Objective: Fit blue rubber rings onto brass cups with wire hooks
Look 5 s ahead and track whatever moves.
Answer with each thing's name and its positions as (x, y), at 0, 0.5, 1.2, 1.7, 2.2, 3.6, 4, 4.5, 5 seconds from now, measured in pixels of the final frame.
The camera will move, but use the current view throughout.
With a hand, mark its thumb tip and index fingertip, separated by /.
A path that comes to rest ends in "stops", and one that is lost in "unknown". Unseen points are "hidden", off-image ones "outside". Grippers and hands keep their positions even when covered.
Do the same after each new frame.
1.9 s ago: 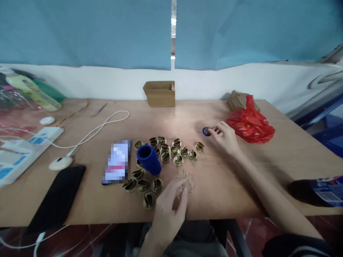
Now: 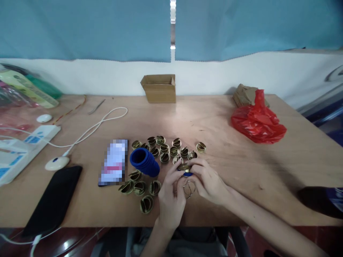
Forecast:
blue rubber ring: (188, 174) (185, 171) (185, 175) (188, 175) (189, 174) (190, 175) (189, 175) (194, 187) (154, 185)
brass cup: (186, 170) (184, 169) (185, 168) (185, 171) (186, 169) (187, 171) (186, 170) (194, 155) (195, 156)
left hand: (180, 179)/(183, 174) (182, 177)/(178, 174) (182, 178)/(178, 175) (183, 181)/(180, 178) (185, 180)/(182, 177) (185, 182)/(182, 179) (184, 181)/(181, 178) (186, 187)/(189, 181) (144, 185)/(144, 179)
right hand: (192, 174)/(188, 173) (188, 176)/(187, 167) (192, 171)/(193, 170) (197, 165)/(190, 165) (198, 163)/(191, 163) (198, 166)/(191, 166) (198, 165)/(190, 165) (205, 152)/(198, 148) (203, 153)/(197, 150)

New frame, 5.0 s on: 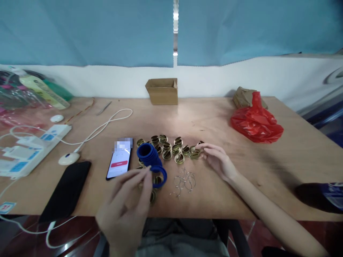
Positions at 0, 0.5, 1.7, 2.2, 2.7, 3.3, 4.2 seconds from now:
blue rubber ring: (158, 176) (144, 148) stops
brass cup: (195, 152) (195, 153) (185, 167) stops
left hand: (149, 175)/(149, 170) (135, 145)/(136, 145) (181, 163)/(186, 160) (190, 172)/(188, 160) (188, 171)/(186, 162) stops
right hand: (203, 149)/(197, 147) (202, 150)/(196, 149) (196, 184)/(180, 181) (193, 164)/(192, 157) (192, 165)/(192, 167) (192, 165)/(192, 168) (189, 164)/(198, 173)

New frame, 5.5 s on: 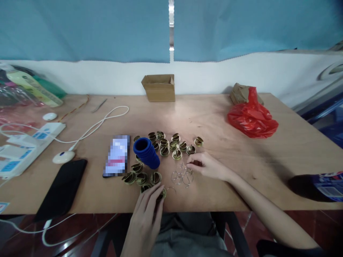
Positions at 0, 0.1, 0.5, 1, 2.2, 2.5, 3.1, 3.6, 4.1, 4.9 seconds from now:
left hand: (159, 198)/(164, 187) (158, 199)/(164, 187) (157, 201)/(164, 191) (176, 211)/(178, 194) (176, 199)/(190, 187) (175, 208)/(188, 198) (181, 201)/(187, 186) (184, 185)/(185, 167) (185, 184)/(186, 167) (186, 182)/(186, 166)
right hand: (186, 166)/(189, 169) (187, 164)/(189, 169) (193, 147)/(191, 151) (193, 125)/(186, 121) (196, 186)/(189, 167) (188, 180)/(180, 167) (199, 181)/(186, 168) (191, 182)/(184, 168) (192, 179)/(185, 166) (190, 175)/(187, 161)

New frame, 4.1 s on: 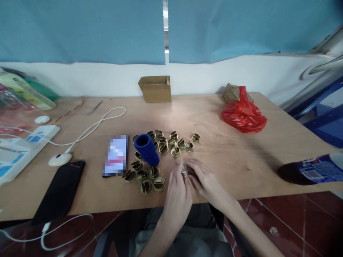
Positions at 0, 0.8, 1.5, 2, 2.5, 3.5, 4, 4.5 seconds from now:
left hand: (185, 179)/(185, 163) (186, 177)/(185, 162) (185, 174)/(181, 158) (183, 172)/(184, 159) (181, 172)/(182, 159) (183, 172)/(183, 160) stops
right hand: (191, 174)/(184, 162) (189, 170)/(186, 158) (190, 170)/(188, 158) (193, 168)/(181, 162) (196, 168)/(189, 162) (197, 167)/(191, 163) (194, 169)/(187, 164) (192, 168)/(186, 163)

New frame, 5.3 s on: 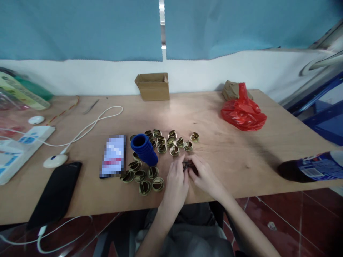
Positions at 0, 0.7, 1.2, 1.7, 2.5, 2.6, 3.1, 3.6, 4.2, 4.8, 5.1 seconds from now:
brass cup: (174, 151) (174, 151) (174, 151) (174, 151) (174, 151) (174, 151) (174, 151) (174, 151) (174, 149) (183, 158) (185, 160)
bunch of wire hooks: (186, 165) (185, 167) (185, 165) (184, 165) (182, 163) (181, 163) (178, 164) (183, 165) (185, 166) stops
wire hook: hidden hidden hidden hidden hidden hidden (180, 165) (190, 149) (193, 147) (191, 152) (191, 155)
left hand: (184, 169)/(186, 156) (181, 173)/(185, 163) (187, 187)/(194, 186) (186, 187)/(193, 186) (184, 175)/(186, 170) (185, 173)/(188, 169) (181, 171)/(185, 175) (180, 161)/(181, 155) (178, 151)/(180, 145) (181, 161)/(178, 151) (186, 164)/(183, 156)
right hand: (191, 168)/(184, 163) (196, 162)/(191, 159) (185, 166)/(186, 166) (182, 165)/(184, 165) (184, 162)/(186, 162) (184, 163)/(186, 164) (180, 167)/(182, 169) (191, 147)/(193, 152) (194, 145)/(196, 154) (193, 150)/(196, 159) (192, 155)/(196, 162)

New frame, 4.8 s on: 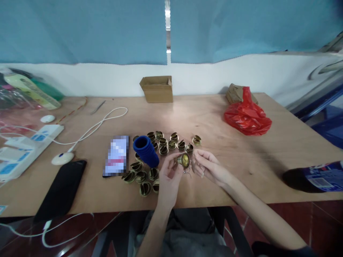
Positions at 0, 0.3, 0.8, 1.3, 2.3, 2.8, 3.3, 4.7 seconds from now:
blue rubber ring: (141, 143) (141, 143) (141, 143) (141, 143) (141, 143) (141, 143) (141, 143) (180, 165)
brass cup: (184, 161) (186, 163) (187, 165) (186, 165) (186, 168) (188, 169) (180, 181) (180, 165)
wire hook: (192, 155) (192, 159) (191, 164) (190, 165) (190, 167) (188, 168) (180, 179) (180, 166)
left hand: (182, 164)/(179, 154) (187, 167)/(184, 159) (185, 167)/(186, 162) (184, 168)/(182, 160) (184, 168)/(183, 165) (183, 168)/(182, 163) (170, 172)/(178, 170) (185, 170)/(177, 158)
right hand: (194, 154)/(197, 163) (193, 158)/(196, 166) (191, 162)/(196, 168) (190, 168)/(198, 174) (193, 164)/(194, 167) (189, 163)/(193, 158) (192, 154)/(191, 148) (183, 174)/(170, 159)

